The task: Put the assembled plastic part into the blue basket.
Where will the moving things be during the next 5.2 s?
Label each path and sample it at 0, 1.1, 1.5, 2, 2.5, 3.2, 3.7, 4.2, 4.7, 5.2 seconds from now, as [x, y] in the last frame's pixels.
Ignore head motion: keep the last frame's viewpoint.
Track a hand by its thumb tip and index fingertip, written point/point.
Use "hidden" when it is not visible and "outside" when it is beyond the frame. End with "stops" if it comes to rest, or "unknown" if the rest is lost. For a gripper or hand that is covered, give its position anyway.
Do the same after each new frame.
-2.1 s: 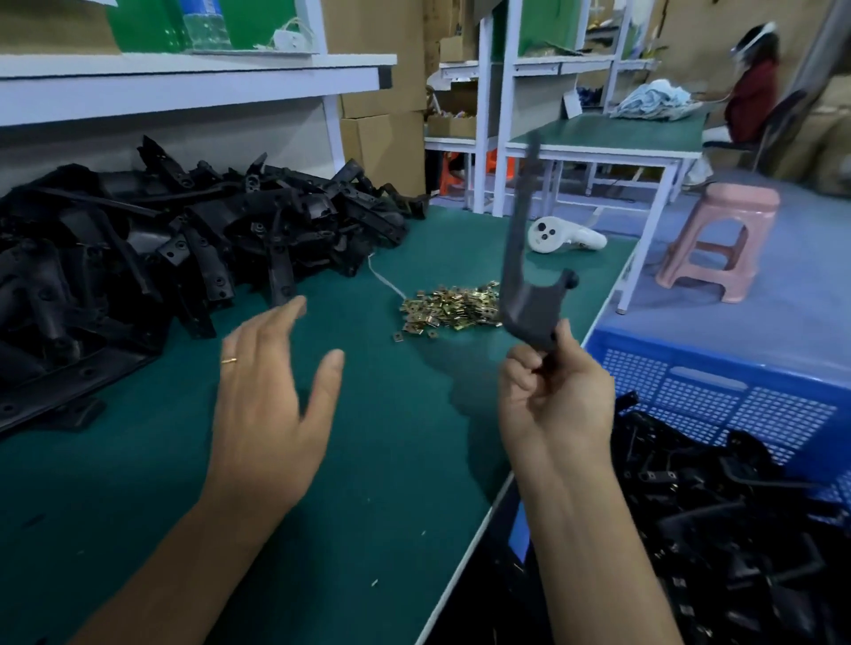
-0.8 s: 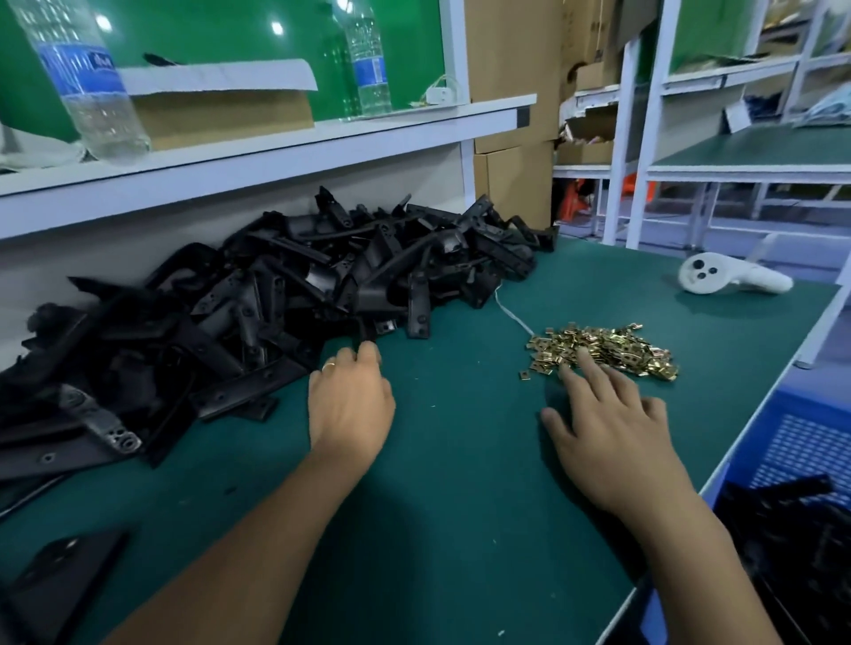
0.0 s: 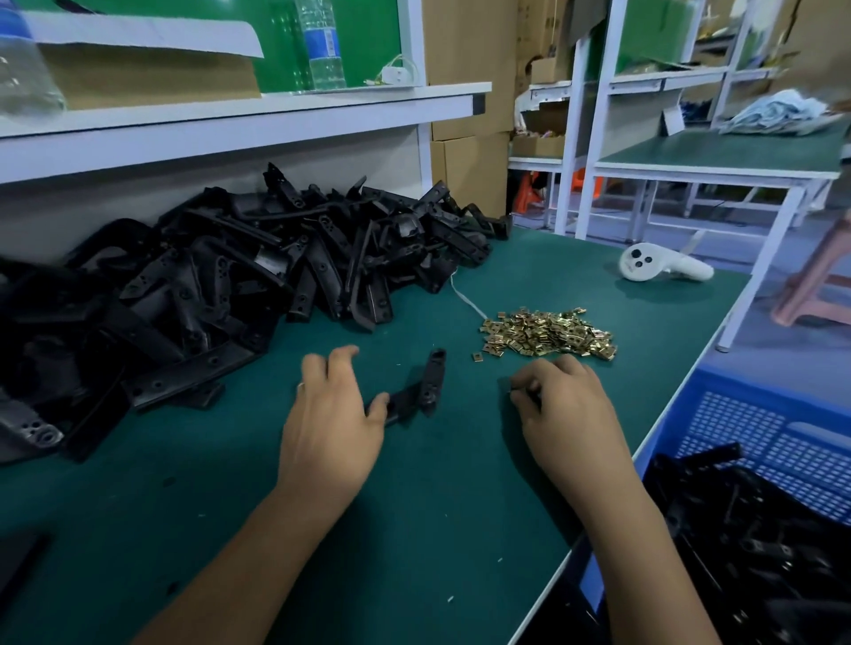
black plastic bracket: [418, 391] [452, 399] [453, 400] [454, 402] [460, 418] [427, 388] [434, 386] [449, 386] [440, 374] [441, 379]
brass clip fastener: hidden [489, 374] [475, 387] [474, 380] [477, 394] [438, 366] [441, 363] [458, 364] [445, 350] [447, 353]
left hand: [378, 388]/[348, 347] [434, 410]/[445, 337] [435, 409]/[449, 337] [435, 410]/[450, 337] [434, 434]/[476, 363] [408, 400]/[413, 370] [415, 399]/[420, 351] [423, 400]/[423, 334] [417, 390]/[419, 331] [418, 392]/[421, 332]
right hand: [520, 389]/[516, 388] [497, 380]/[488, 374] [480, 390]/[468, 390] [483, 387]/[474, 387] [486, 400]/[492, 383] [512, 383]/[516, 365] [542, 387]/[529, 382] [480, 397]/[489, 383] [472, 381]/[464, 391] [469, 390]/[464, 409]

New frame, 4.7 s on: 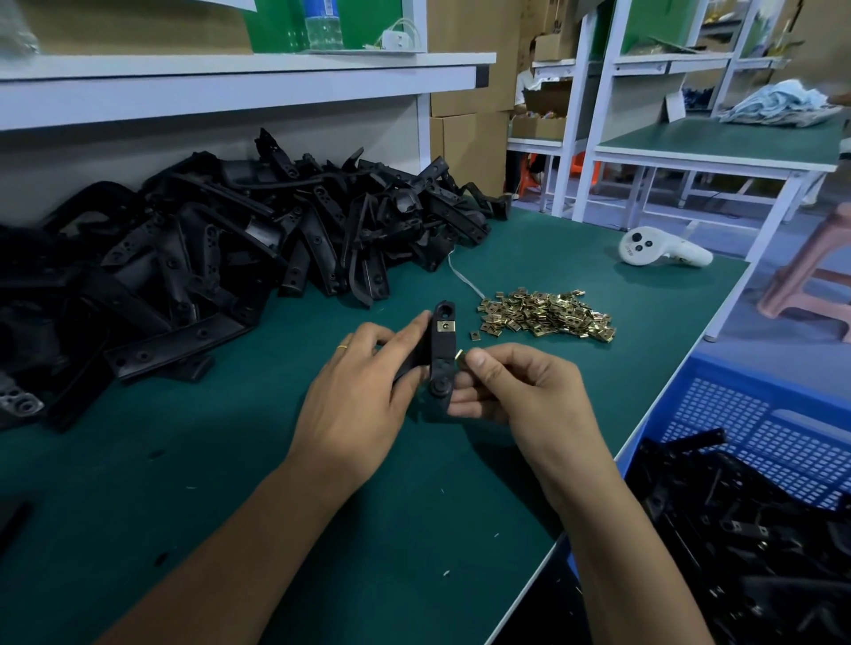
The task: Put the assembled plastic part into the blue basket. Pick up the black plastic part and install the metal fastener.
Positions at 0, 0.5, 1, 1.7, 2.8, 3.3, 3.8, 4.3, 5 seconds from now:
black plastic bracket: [355, 255] [355, 255] [355, 255] [355, 255] [355, 255] [355, 255] [336, 318] [343, 333] [379, 357]
brass clip fastener: [459, 354] [457, 368] [456, 380] [444, 374] hidden hidden hidden hidden hidden
left hand: [415, 366]/[419, 306] [417, 367]/[420, 306] [414, 375]/[427, 319] [416, 372]/[447, 323] [395, 335]/[393, 322] [401, 330]/[375, 288] [343, 327]/[345, 316] [392, 356]/[345, 332] [418, 380]/[377, 364]
right hand: [473, 358]/[464, 368] [468, 367]/[463, 385] [464, 378]/[466, 399] [454, 367]/[468, 398] [559, 345]/[543, 369] [483, 381]/[499, 380] [491, 378]/[499, 363] [477, 374]/[471, 324] [474, 368]/[448, 337]

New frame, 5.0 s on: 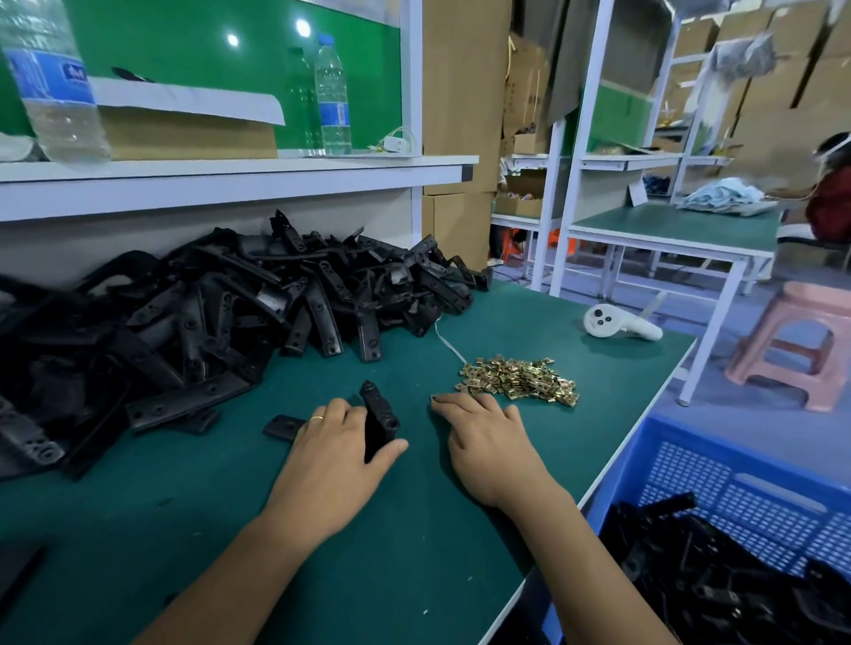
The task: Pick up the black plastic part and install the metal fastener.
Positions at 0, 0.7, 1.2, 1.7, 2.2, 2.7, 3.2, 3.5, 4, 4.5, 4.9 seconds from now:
black plastic bracket: [372, 415] [386, 421] [433, 431] [443, 431] [444, 429] [452, 434] [459, 447] [451, 437] [446, 440] [429, 430] [432, 425]
brass clip fastener: hidden hidden [472, 424] [471, 416] [477, 413] [472, 417] [477, 431] [464, 418] [459, 420] [437, 407] [438, 404]
left hand: [406, 436]/[370, 422] [415, 442]/[384, 410] [451, 472]/[435, 416] [458, 472]/[447, 408] [459, 471]/[448, 405] [463, 479]/[455, 415] [468, 500]/[476, 437] [460, 485]/[467, 426] [465, 485]/[445, 433] [452, 461]/[425, 419] [453, 463]/[428, 419]
right hand: [454, 426]/[433, 398] [473, 432]/[466, 422] [466, 432]/[473, 423] [481, 423]/[478, 414] [483, 422]/[481, 415] [481, 427]/[478, 419] [485, 436]/[473, 417] [472, 416]/[467, 403] [541, 420]/[560, 396] [499, 454]/[495, 429] [494, 438]/[493, 435]

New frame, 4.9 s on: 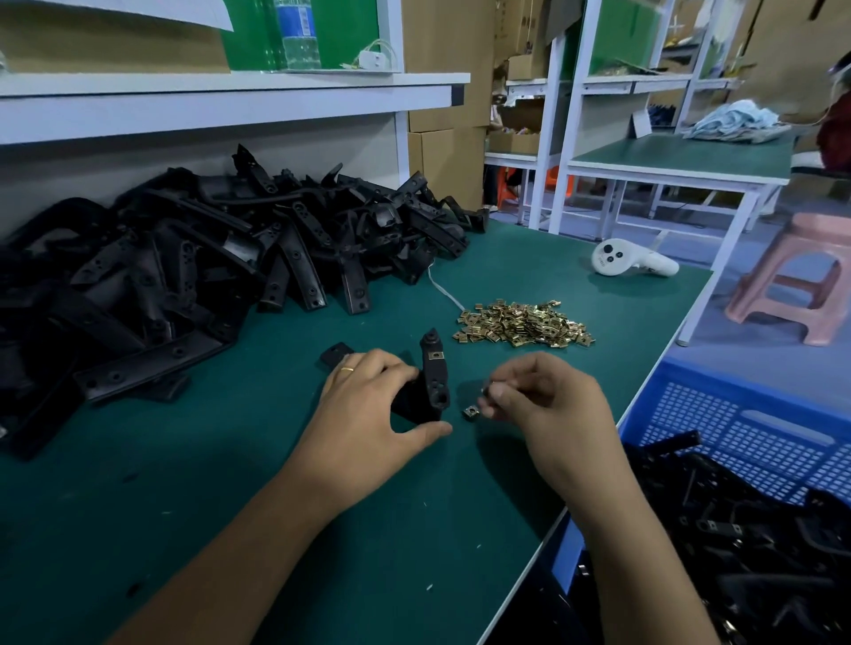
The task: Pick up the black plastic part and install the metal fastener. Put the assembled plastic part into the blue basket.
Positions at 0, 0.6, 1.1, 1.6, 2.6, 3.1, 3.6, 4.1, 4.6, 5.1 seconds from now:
black plastic bracket: hidden hidden hidden hidden hidden hidden [366, 320] [372, 340] [402, 363] [440, 393]
brass clip fastener: [435, 355] [432, 347] [430, 348] [417, 347] hidden hidden hidden hidden hidden hidden
brass clip fastener: [485, 391] [455, 382] [451, 385] [431, 385] hidden hidden hidden hidden hidden hidden
left hand: [454, 421]/[424, 372] [440, 410]/[422, 361] [441, 417]/[414, 366] [432, 411]/[408, 378] [366, 356]/[353, 335] [387, 324]/[372, 292] [358, 349]/[364, 353] [362, 403]/[350, 371] [397, 389]/[369, 381] [444, 420]/[410, 405]
right hand: [499, 391]/[499, 387] [465, 371]/[458, 388] [459, 367]/[457, 401] [463, 361]/[457, 404] [501, 367]/[495, 390] [465, 406]/[470, 400] [470, 393]/[480, 386] [496, 391]/[491, 384] [502, 380]/[503, 377] [481, 381]/[487, 380]

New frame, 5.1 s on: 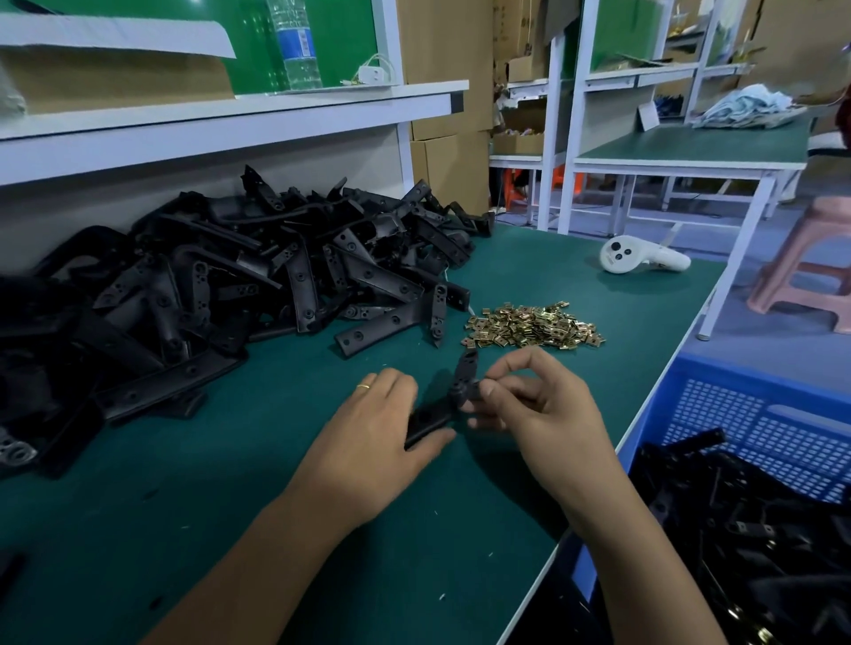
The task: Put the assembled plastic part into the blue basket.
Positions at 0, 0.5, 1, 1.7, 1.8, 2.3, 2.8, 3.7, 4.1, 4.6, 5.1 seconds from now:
black plastic bracket: [448, 400] [459, 396] [461, 402] [450, 403] [452, 406] [434, 392] [435, 388] [438, 376] stops
brass clip fastener: hidden hidden [487, 383] [482, 386] [482, 388] [451, 369] [448, 367] [448, 347] stops
brass clip fastener: hidden hidden hidden hidden hidden hidden [511, 387] [468, 380] [457, 391] stops
left hand: [453, 427]/[419, 414] [442, 426]/[455, 362] [433, 430]/[454, 368] [432, 430]/[462, 385] [433, 432]/[463, 388] [415, 414]/[434, 371] [410, 413]/[429, 382] [412, 404]/[424, 349] [406, 395]/[420, 344] [404, 393]/[417, 339] [401, 390]/[414, 337]
right hand: [488, 387]/[494, 386] [502, 379]/[501, 381] [494, 385]/[502, 389] [497, 391]/[482, 368] [497, 389]/[480, 379] [526, 363]/[529, 344] [534, 394]/[516, 386] [470, 389]/[472, 364] [465, 398]/[462, 388] [468, 398]/[469, 386] [465, 398]/[469, 386]

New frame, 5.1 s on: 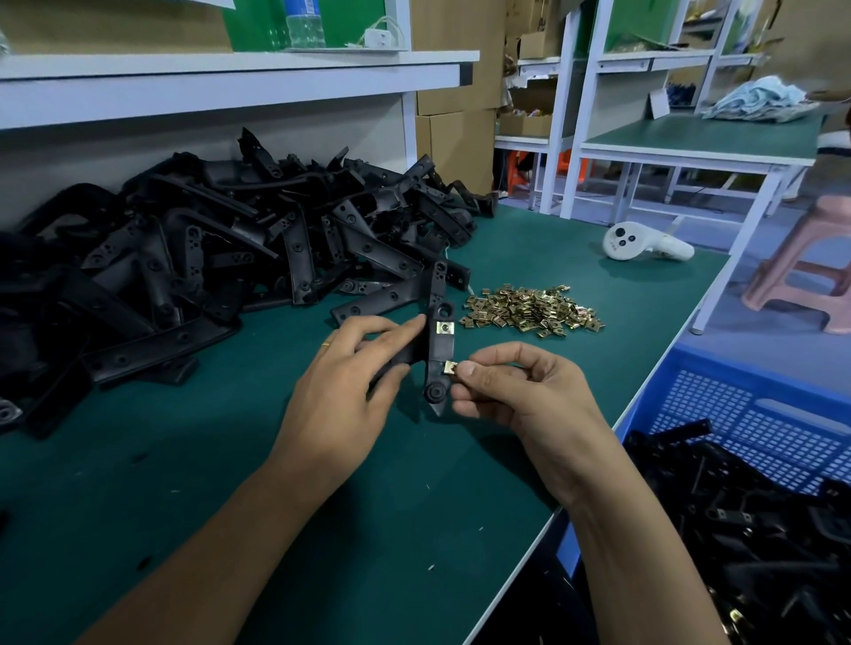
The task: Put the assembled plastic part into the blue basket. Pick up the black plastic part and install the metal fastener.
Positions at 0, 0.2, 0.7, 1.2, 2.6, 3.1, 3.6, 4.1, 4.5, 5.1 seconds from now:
black plastic bracket: [376, 302] [376, 302] [376, 302] [376, 302] [376, 302] [386, 308] [369, 303] [409, 355] [454, 370] [459, 378]
brass clip fastener: hidden hidden hidden hidden [502, 393] [499, 394] [513, 361] [506, 355] [501, 350] [485, 358]
left hand: [398, 364]/[414, 311] [409, 369]/[414, 309] [400, 365]/[406, 305] [399, 372]/[414, 315] [365, 338]/[357, 323] [371, 319]/[359, 290] [376, 344]/[366, 306] [406, 369]/[403, 349] [433, 380]/[448, 304] [437, 386]/[455, 315]
right hand: [463, 374]/[467, 363] [462, 371]/[466, 361] [459, 374]/[465, 362] [450, 387]/[462, 374] [539, 343]/[537, 357] [501, 387]/[492, 383] [520, 363]/[518, 360] [536, 351]/[520, 354] [513, 354]/[502, 357] [499, 361]/[491, 363]

